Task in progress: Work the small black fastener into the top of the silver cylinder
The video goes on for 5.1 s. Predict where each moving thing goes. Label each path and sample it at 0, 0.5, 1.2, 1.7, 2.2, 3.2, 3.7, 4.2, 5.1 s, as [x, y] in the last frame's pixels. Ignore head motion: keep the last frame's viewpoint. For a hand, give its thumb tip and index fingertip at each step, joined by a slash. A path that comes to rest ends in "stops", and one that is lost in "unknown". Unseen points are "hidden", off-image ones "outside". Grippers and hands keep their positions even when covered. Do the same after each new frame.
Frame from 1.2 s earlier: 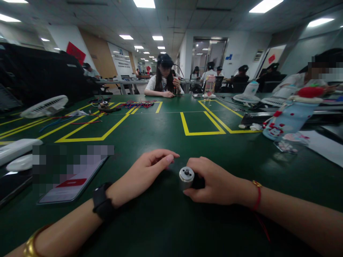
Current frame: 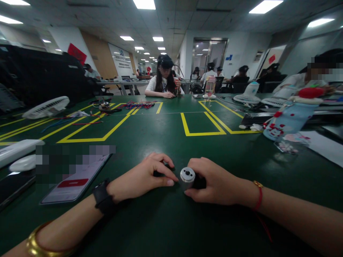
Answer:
small black fastener: [175, 183] [175, 183] [175, 183] [174, 185] [174, 185] [174, 185] [178, 165] [189, 171] [187, 171]
left hand: [176, 183]/[180, 183] [175, 182]/[179, 182] [174, 182]/[179, 182] [171, 163]/[175, 164] [162, 149]/[165, 150] [172, 189]/[174, 181] [177, 169]/[181, 168] [185, 170]/[192, 169] [168, 151]/[170, 153]

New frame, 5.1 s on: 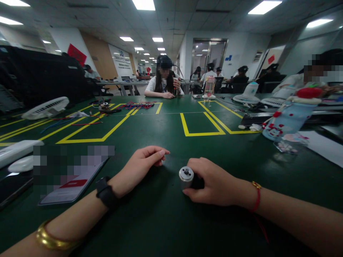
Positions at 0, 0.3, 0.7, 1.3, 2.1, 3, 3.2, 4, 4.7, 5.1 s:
small black fastener: [186, 171] [186, 171] [186, 171] [185, 165] [175, 185] [173, 186] [173, 186] [173, 186] [175, 171] [182, 165]
left hand: [167, 152]/[169, 154] [171, 156]/[173, 159] [180, 165]/[189, 165] [182, 162]/[186, 166] [175, 185]/[178, 184] [161, 148]/[165, 150] [162, 149]/[166, 151] [170, 184]/[177, 178] [174, 173]/[178, 171] [180, 166]/[186, 164]

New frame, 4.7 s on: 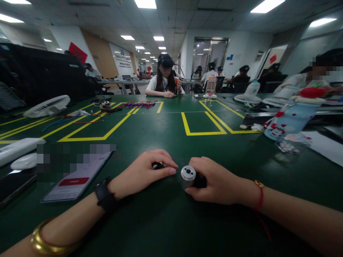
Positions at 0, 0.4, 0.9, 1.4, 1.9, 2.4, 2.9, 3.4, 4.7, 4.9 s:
small black fastener: [177, 170] [185, 163] [189, 168] [188, 171] [188, 171] [188, 171] [189, 168] [176, 169] [174, 184] [174, 184]
left hand: [176, 171]/[180, 170] [183, 164]/[189, 163] [185, 167]/[194, 166] [176, 157]/[181, 158] [174, 158]/[178, 162] [178, 161]/[184, 162] [187, 167]/[191, 168] [175, 168]/[179, 170] [166, 153]/[170, 156] [163, 151]/[166, 153]

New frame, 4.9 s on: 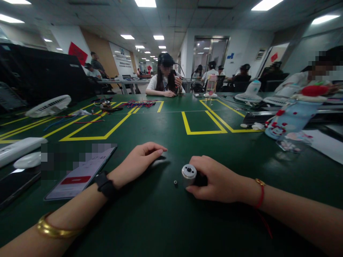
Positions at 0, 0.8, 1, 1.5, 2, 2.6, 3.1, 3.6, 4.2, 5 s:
small black fastener: [175, 183] [175, 183] [176, 182] [183, 161] [190, 168] [189, 169] [189, 169] [190, 169] [183, 160] [178, 179]
left hand: [163, 150]/[167, 151] [172, 190]/[177, 177] [175, 186]/[178, 180] [181, 162]/[185, 161] [188, 167]/[194, 166] [173, 154]/[175, 158] [175, 158]/[178, 161] [189, 167]/[193, 168] [182, 159]/[184, 161] [178, 177]/[180, 179]

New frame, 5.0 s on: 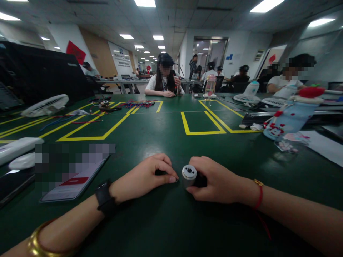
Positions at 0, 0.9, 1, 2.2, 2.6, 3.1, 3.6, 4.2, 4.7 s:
small black fastener: [177, 180] [175, 182] [175, 182] [176, 177] [179, 164] [190, 168] [189, 168] stops
left hand: [177, 178]/[179, 180] [169, 157]/[172, 160] [169, 157]/[172, 160] [176, 178]/[179, 178] [178, 163]/[181, 163] [185, 165]/[193, 167] [184, 166]/[193, 167] [176, 165]/[191, 167] [166, 159]/[174, 158]

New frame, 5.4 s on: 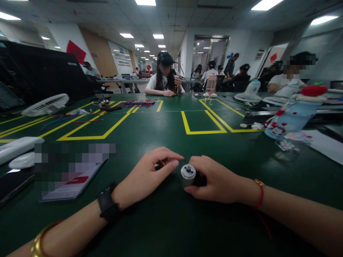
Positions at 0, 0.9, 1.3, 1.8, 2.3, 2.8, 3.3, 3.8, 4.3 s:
small black fastener: [188, 169] [189, 167] [190, 168] [178, 164] [177, 180] stops
left hand: [178, 162]/[184, 160] [186, 165]/[191, 168] [187, 166]/[191, 167] [177, 164]/[179, 165] [177, 181]/[180, 180] [166, 159]/[173, 160] [160, 155]/[170, 153] [165, 164]/[172, 162] [172, 181]/[176, 176]

